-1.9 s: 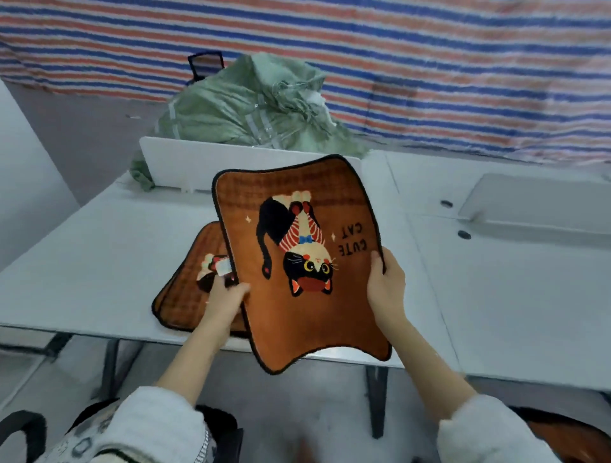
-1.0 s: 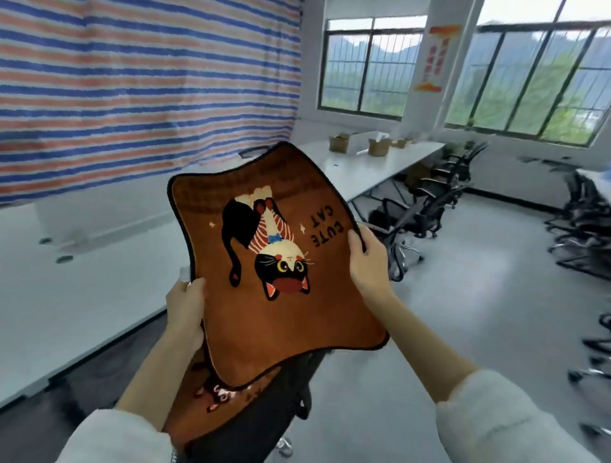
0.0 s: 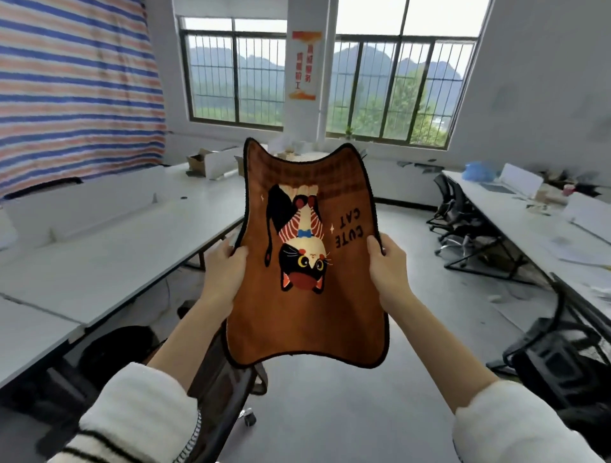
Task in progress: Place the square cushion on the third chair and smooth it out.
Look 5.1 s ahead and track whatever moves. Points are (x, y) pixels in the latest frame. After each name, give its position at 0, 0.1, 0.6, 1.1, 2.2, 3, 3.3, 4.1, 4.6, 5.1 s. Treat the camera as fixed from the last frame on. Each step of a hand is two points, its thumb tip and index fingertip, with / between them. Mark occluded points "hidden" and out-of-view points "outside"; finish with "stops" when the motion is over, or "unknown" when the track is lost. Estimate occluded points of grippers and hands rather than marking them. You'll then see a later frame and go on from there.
orange square cat cushion: (305, 256) (318, 236) (309, 199) (295, 175) (289, 236) (290, 251) stops
left hand: (247, 247)/(259, 239) (270, 224)/(279, 217) (279, 193)/(284, 190) (275, 168)/(276, 165) (275, 224)/(276, 225) (268, 244)/(264, 241) (265, 245)/(259, 245) (259, 246)/(256, 249) (269, 239)/(267, 235) (278, 238)/(276, 234)
right hand: (371, 237)/(356, 241) (370, 219)/(358, 221) (338, 189)/(331, 190) (319, 170)/(315, 171) (310, 236)/(307, 238) (304, 249)/(317, 251) (306, 246)/(318, 243) (304, 241)/(313, 238) stops

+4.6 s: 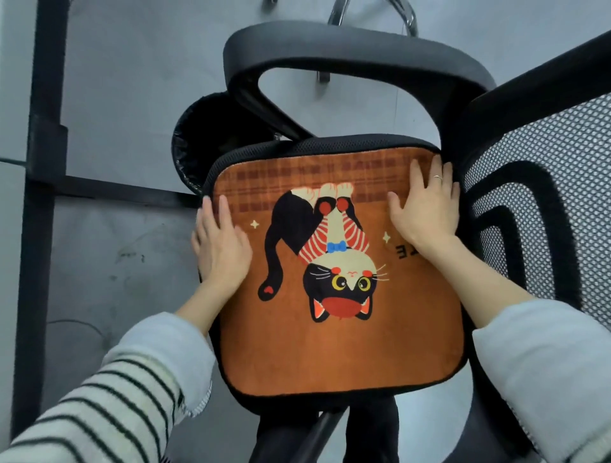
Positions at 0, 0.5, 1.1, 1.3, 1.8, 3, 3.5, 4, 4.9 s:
left hand: (236, 228)/(218, 197) (268, 181)/(249, 152) (328, 192)/(327, 163) (294, 224)/(287, 194) (291, 242)/(278, 213) (301, 317)/(279, 290) (318, 328)/(291, 304) (310, 425)/(282, 380) unknown
right hand: (393, 191)/(419, 158) (375, 175)/(400, 145) (343, 196)/(347, 165) (386, 215)/(400, 185) (383, 234)/(396, 205) (387, 307)/(405, 278) (361, 324)/(383, 294) (402, 395)/(398, 345) unknown

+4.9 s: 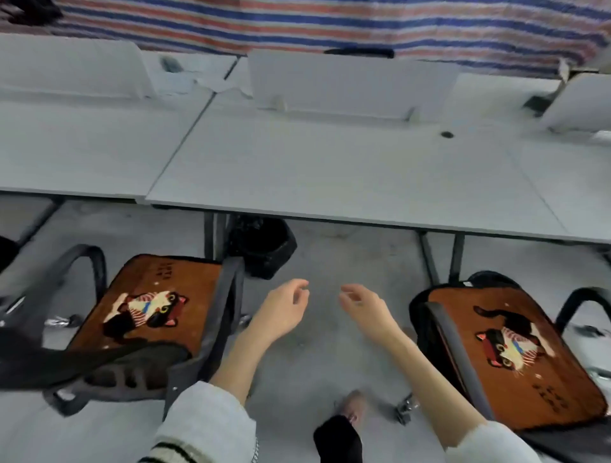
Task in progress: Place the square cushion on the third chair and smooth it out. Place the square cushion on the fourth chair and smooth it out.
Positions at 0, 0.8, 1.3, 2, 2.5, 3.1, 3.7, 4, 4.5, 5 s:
left hand: (306, 290)/(307, 280) outside unknown
right hand: (338, 296)/(338, 289) outside unknown

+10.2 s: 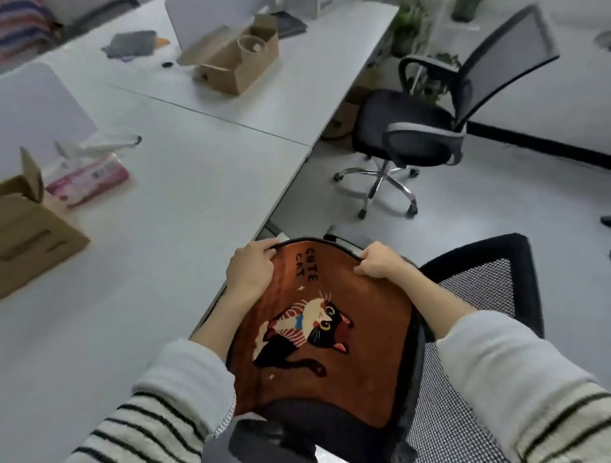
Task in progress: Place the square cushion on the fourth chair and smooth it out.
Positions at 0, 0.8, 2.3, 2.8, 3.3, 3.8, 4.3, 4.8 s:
left hand: (269, 247)/(280, 238) (300, 281)/(297, 263) (344, 305)/(346, 288) (304, 325)/(303, 307) (307, 338)/(300, 319) (314, 355)/(306, 333) (293, 356)/(276, 327) (312, 406)/(293, 365)
right hand: (354, 269)/(359, 267) (355, 300)/(366, 288) (354, 316)/(359, 303) (369, 341)/(383, 331) (351, 351)/(370, 343) (342, 361)/(360, 350) (314, 402)/(348, 374) (333, 441)/(342, 387)

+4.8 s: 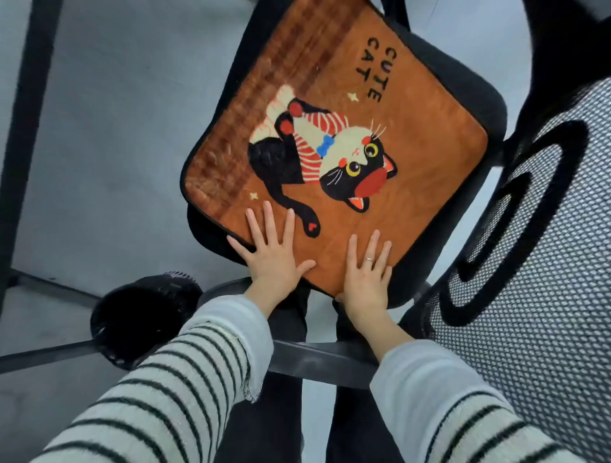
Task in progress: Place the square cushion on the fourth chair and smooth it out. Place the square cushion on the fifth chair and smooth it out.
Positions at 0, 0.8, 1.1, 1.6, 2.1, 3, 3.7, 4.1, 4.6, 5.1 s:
left hand: (316, 257)/(286, 208) (265, 275)/(253, 238) outside unknown
right hand: (342, 287)/(359, 232) (349, 253)/(354, 230) outside unknown

